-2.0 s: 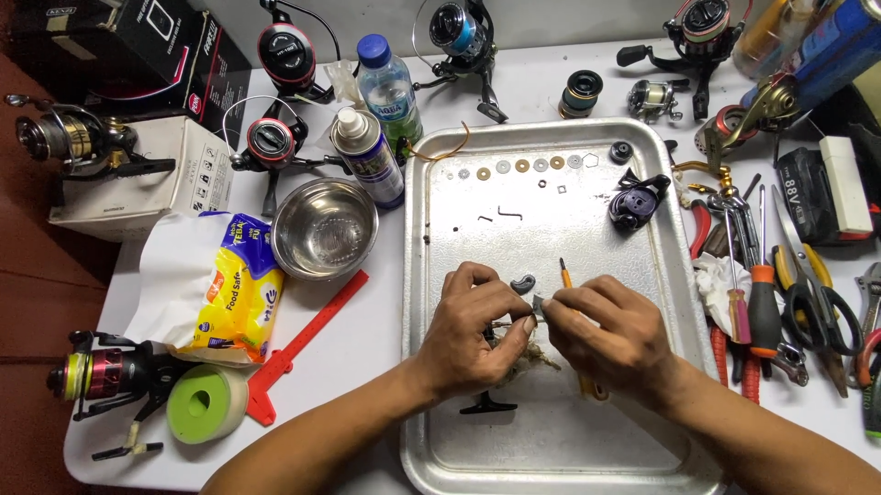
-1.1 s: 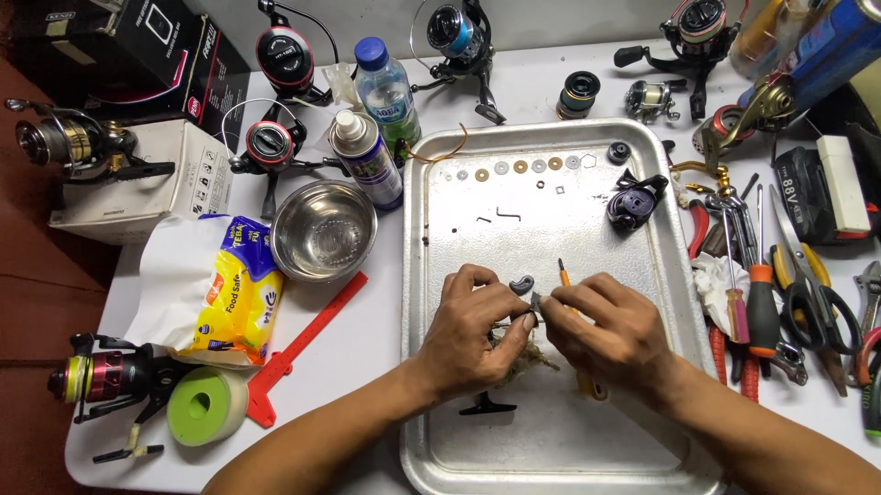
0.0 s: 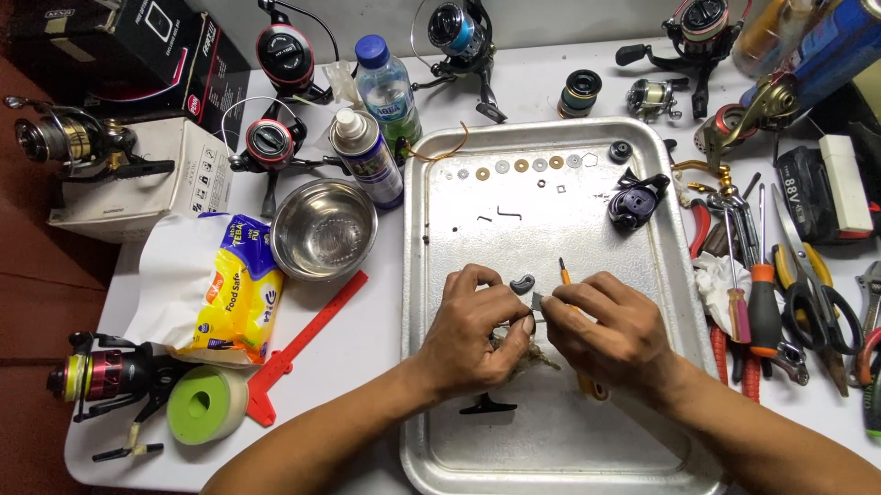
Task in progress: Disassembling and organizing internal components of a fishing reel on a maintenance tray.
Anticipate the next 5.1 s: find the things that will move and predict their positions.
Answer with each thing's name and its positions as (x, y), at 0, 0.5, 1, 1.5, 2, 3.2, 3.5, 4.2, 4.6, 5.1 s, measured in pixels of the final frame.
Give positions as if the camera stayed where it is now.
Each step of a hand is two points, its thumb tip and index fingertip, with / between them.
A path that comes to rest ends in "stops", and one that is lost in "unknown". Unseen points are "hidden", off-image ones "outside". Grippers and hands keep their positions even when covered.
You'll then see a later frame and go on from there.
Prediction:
small metal reel pin: (531, 312) (531, 311) (535, 312) (537, 304) (539, 311) (528, 295) (536, 302) (542, 313) (537, 318) (534, 301)
small dark sandpaper piece: (538, 302) (538, 305) (544, 309) (550, 301) (560, 285) (554, 298) (553, 307) (560, 295) (544, 314) (548, 305)
left hand: (531, 322)/(525, 330) (526, 317)/(521, 327) (532, 320)/(527, 322) (532, 308)/(529, 307) (536, 320)/(534, 321) (524, 300)/(525, 304) (534, 314)/(528, 318) (536, 321)/(532, 322) (538, 322)/(530, 320) (527, 308)/(526, 305)
right hand: (547, 307)/(542, 307) (546, 309)/(541, 313) (547, 317)/(550, 317) (553, 303)/(552, 312) (561, 290)/(565, 297) (561, 289)/(549, 287) (560, 298)/(551, 302) (567, 286)/(560, 292) (546, 309)/(542, 301) (551, 302)/(543, 291)

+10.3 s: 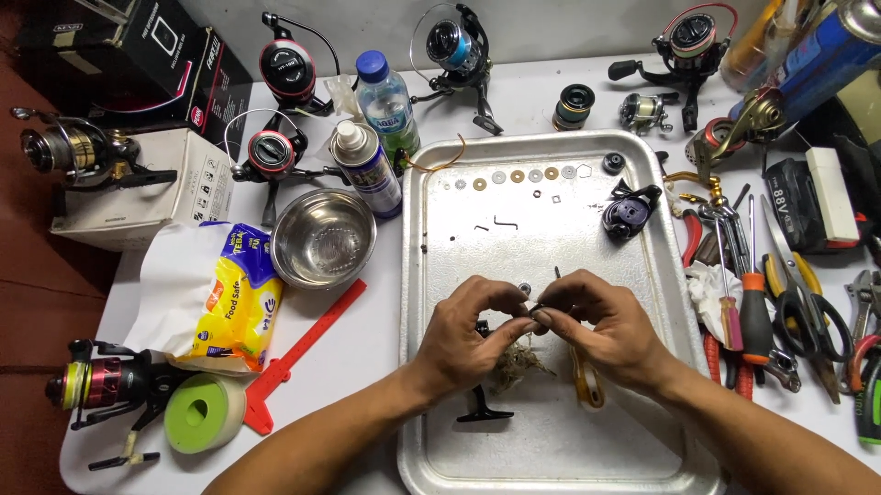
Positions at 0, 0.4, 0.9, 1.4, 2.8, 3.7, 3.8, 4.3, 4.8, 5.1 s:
left hand: (532, 321)/(523, 297) (534, 323)/(529, 308) (529, 317)/(531, 313) (528, 318)/(532, 317) (535, 329)/(535, 331) stops
right hand: (537, 314)/(535, 300) (547, 305)/(537, 297) (542, 314)/(541, 303) (544, 309)/(545, 301) (544, 321)/(538, 307) (542, 318)/(538, 329) (541, 318)/(539, 328) (546, 316)/(537, 326) (546, 324)/(543, 336) (548, 318)/(541, 324)

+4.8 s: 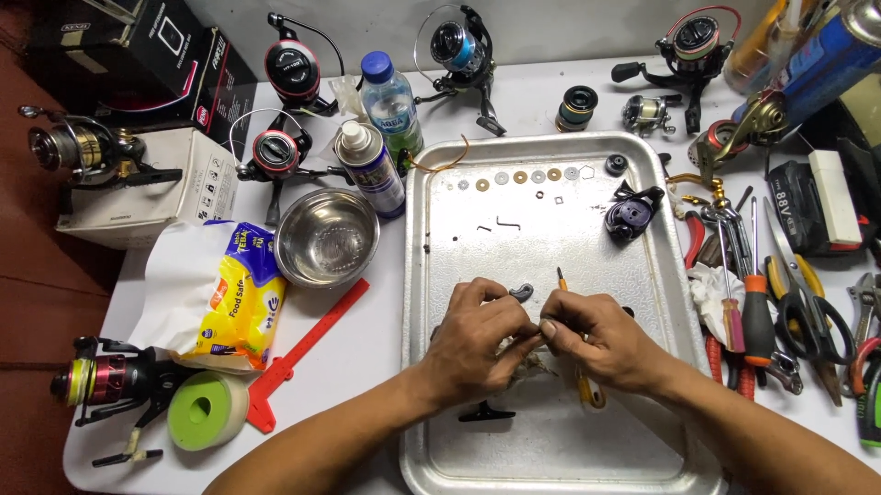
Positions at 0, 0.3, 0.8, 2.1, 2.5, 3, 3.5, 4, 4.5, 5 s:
left hand: (539, 338)/(530, 337) (537, 337)/(531, 331) (536, 330)/(533, 330) (532, 330)/(530, 327) (531, 323)/(532, 324) (534, 326)/(531, 326) (531, 323)/(530, 319) (537, 330)/(539, 323) stops
right hand: (547, 325)/(544, 337) (550, 318)/(542, 324) (547, 316)/(542, 329) (548, 312)/(538, 331) (545, 312)/(537, 319) (546, 300)/(533, 323) (548, 305)/(543, 323) (546, 313)/(546, 324) (543, 326)/(554, 336) (551, 324)/(561, 331)

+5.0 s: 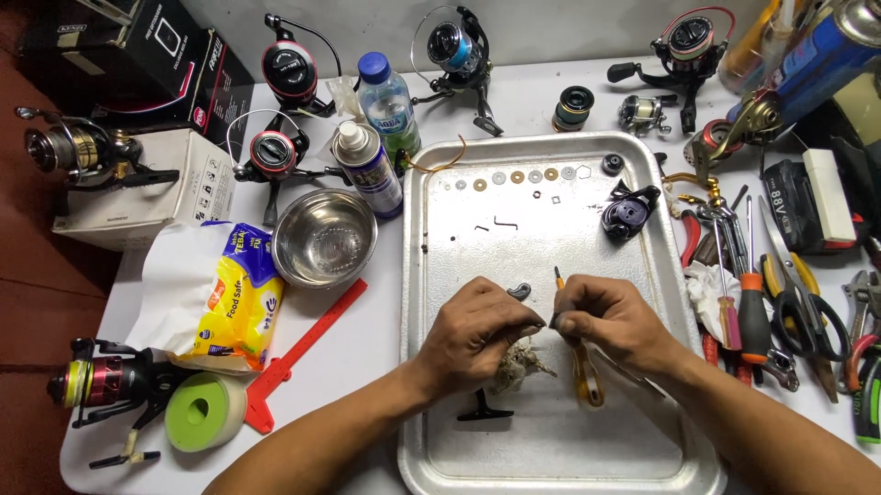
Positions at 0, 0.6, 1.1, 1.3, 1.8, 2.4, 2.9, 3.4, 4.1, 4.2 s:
small dark sandpaper piece: (555, 322) (548, 331) (557, 329) (549, 336) (559, 331) (546, 351) (544, 356) (547, 350) stops
left hand: (533, 328)/(538, 325) (534, 332)/(539, 330) (534, 331)/(541, 329) (536, 335)/(541, 336) (535, 337)/(541, 335) (537, 343)/(543, 344) (536, 346)/(545, 345) (537, 345)/(541, 346) (535, 341)/(539, 341) (537, 336)/(537, 337)
right hand: (550, 323)/(560, 330) (546, 331)/(557, 335) (556, 332)/(570, 334) (544, 338)/(559, 339) (558, 336)/(574, 336) (542, 350)/(559, 347) (542, 365)/(560, 354) (548, 356)/(559, 341) (542, 357)/(549, 340) (543, 351)/(552, 343)

